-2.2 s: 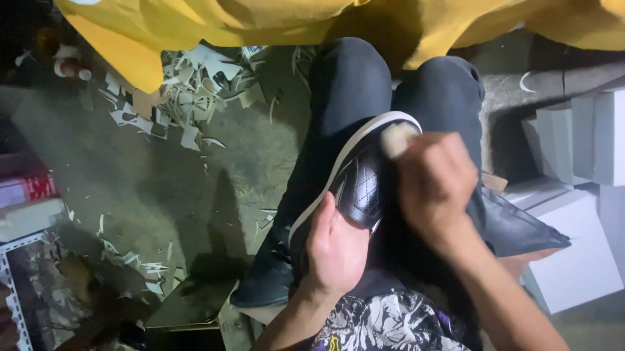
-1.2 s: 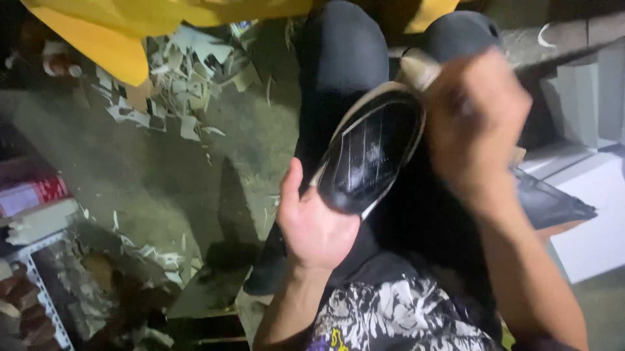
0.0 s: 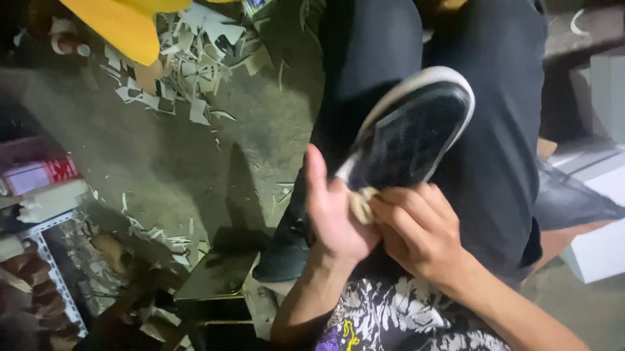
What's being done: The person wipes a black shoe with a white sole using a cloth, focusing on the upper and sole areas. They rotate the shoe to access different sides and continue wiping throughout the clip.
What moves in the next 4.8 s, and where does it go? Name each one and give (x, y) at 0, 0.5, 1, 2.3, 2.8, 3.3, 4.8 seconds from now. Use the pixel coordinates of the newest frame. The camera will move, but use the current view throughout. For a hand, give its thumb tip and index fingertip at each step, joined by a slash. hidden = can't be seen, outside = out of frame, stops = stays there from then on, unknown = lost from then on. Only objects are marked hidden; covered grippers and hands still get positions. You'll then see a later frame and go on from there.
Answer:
black shoe with white sole: (391, 154) (397, 178) (397, 174) (394, 174) (391, 177) (390, 176) (393, 183)
small beige cloth: (363, 204) (471, 205) (402, 188) (435, 160) (421, 178) (414, 186) (417, 213)
left hand: (311, 151)/(378, 128) (369, 222)/(433, 194) (367, 217)/(437, 195) (403, 240)/(426, 236) (403, 226)/(399, 226) (400, 218)/(420, 203) (397, 242)/(439, 263)
right hand: (381, 204)/(369, 208) (470, 214)/(469, 216) (419, 193)/(416, 213) (426, 170)/(439, 182) (420, 184)/(431, 187) (423, 192)/(431, 198) (428, 214)/(423, 222)

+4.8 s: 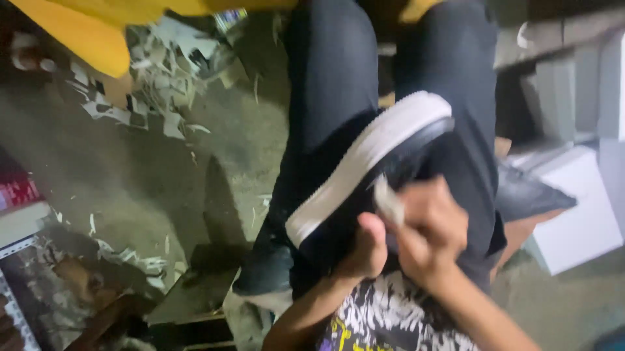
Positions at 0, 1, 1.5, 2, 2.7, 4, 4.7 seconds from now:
small beige cloth: (389, 203) (410, 175) (408, 169) (410, 170) (413, 161) (401, 185) (414, 162)
left hand: (372, 232)/(413, 251) (399, 204)/(421, 185) (397, 198)/(418, 175) (391, 218)/(424, 193) (392, 231)/(413, 206) (415, 257)/(425, 229) (404, 250)/(412, 237)
right hand: (398, 202)/(395, 211) (419, 188)/(416, 185) (417, 180)/(414, 176) (409, 182)/(410, 177) (414, 180)/(409, 176) (403, 185)/(404, 179) (413, 179)/(411, 169)

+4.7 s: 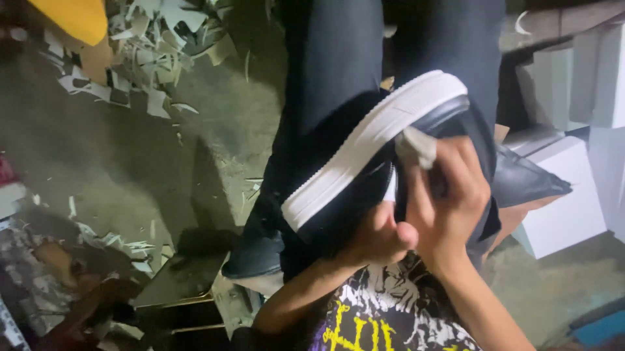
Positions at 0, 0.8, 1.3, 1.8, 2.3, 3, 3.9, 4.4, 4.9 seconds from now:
black shoe with white sole: (373, 162) (378, 175) (378, 171) (373, 149) (375, 142) (373, 142) (365, 136) (364, 138) (369, 127)
small beige cloth: (417, 148) (560, 150) (404, 198) (423, 165) (376, 169) (449, 138) (379, 160) (402, 146) (395, 147)
left hand: (404, 239)/(409, 226) (388, 235)/(395, 228) (381, 230)/(390, 218) (319, 169)/(391, 160) (318, 174)/(395, 180) (377, 189)/(371, 168) (361, 194)/(355, 174) (369, 183)/(378, 183) (365, 188)/(371, 174)
right hand: (415, 166)/(414, 155) (561, 160)/(568, 119) (408, 204)/(406, 194) (432, 176)/(429, 177) (383, 174)/(386, 176) (442, 148)/(438, 136) (381, 158)/(392, 169) (403, 151)/(413, 160) (395, 154)/(408, 168)

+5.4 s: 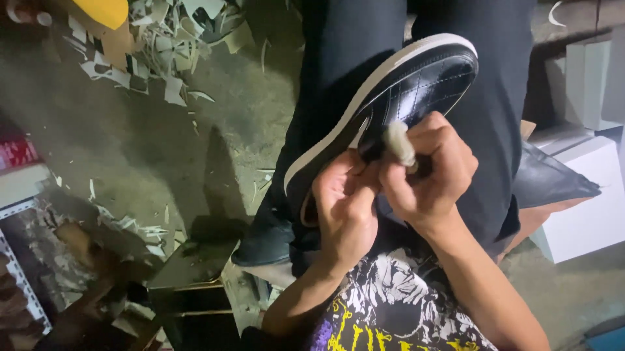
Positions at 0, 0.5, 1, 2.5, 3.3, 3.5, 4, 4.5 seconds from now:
black shoe with white sole: (383, 119) (382, 124) (380, 127) (404, 150) (414, 122) (414, 118) (430, 117) (435, 128)
small beige cloth: (399, 144) (402, 152) (399, 153) (565, 154) (590, 154) (593, 155) (410, 176) (416, 172)
left hand: (378, 178)/(381, 180) (379, 187)/(376, 184) (383, 175)/(390, 187) (380, 193)/(388, 189) (382, 158)/(392, 126) (382, 151)/(395, 119) (405, 192)/(419, 111) (407, 207)/(421, 111)
right hand: (401, 146)/(413, 162) (403, 153)/(416, 167) (406, 145)/(414, 154) (543, 157)/(572, 130) (611, 153)/(609, 140) (611, 165)/(609, 129) (421, 176)/(425, 183) (422, 185)/(424, 183)

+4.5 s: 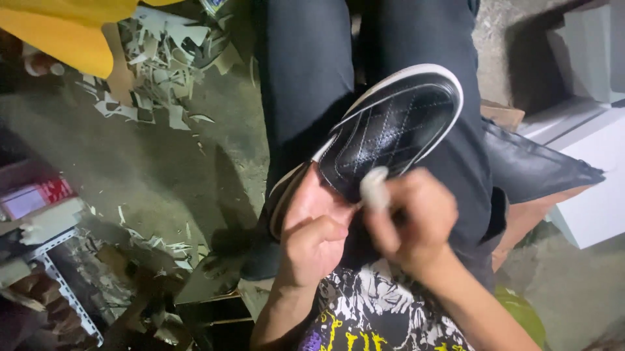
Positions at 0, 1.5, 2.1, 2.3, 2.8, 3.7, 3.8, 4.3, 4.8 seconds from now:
black shoe with white sole: (369, 152) (369, 171) (367, 167) (372, 167) (382, 177) (374, 181) (369, 180) (355, 183) (355, 181)
small beige cloth: (375, 188) (454, 117) (618, 63) (537, 123) (503, 155) (433, 163) (449, 159) (375, 168) (373, 180)
left hand: (348, 234)/(357, 135) (390, 230)/(400, 229) (372, 199)/(325, 178) (385, 197)/(325, 174) (382, 225)/(377, 217) (382, 237)/(387, 250) (382, 230)/(365, 268) (373, 219)/(366, 250) (372, 211)/(386, 219)
right hand: (380, 202)/(386, 198) (450, 123)/(457, 144) (614, 69)/(624, 36) (524, 125)/(530, 119) (497, 157)/(502, 152) (428, 175)/(436, 191) (437, 169)/(448, 188) (369, 176)/(391, 202) (371, 190)/(399, 194)

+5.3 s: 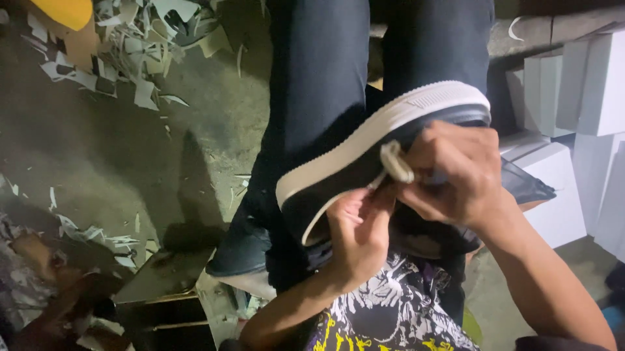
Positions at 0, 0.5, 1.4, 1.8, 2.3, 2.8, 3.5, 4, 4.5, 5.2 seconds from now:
black shoe with white sole: (376, 162) (375, 154) (386, 158) (389, 159) (387, 162) (399, 143) (375, 173) (398, 190) (406, 184) (376, 225)
small beige cloth: (395, 162) (390, 159) (512, 103) (588, 178) (467, 165) (503, 90) (413, 133) (413, 195) (419, 212) (447, 215)
left hand: (392, 196)/(399, 212) (387, 201)/(378, 208) (393, 194)/(379, 230) (394, 199)/(370, 235) (406, 199)/(416, 194) (389, 135)/(385, 129) (426, 202)/(416, 207) (422, 239)/(414, 246) (412, 263)/(409, 254) (389, 314)/(378, 293)
right hand: (399, 163)/(420, 174) (397, 169)/(420, 173) (512, 126)/(523, 114) (590, 171)/(593, 152) (476, 169)/(464, 164) (502, 99)/(496, 101) (455, 122)/(448, 143) (441, 176)/(475, 203) (434, 206)/(442, 208) (456, 230)/(447, 213)

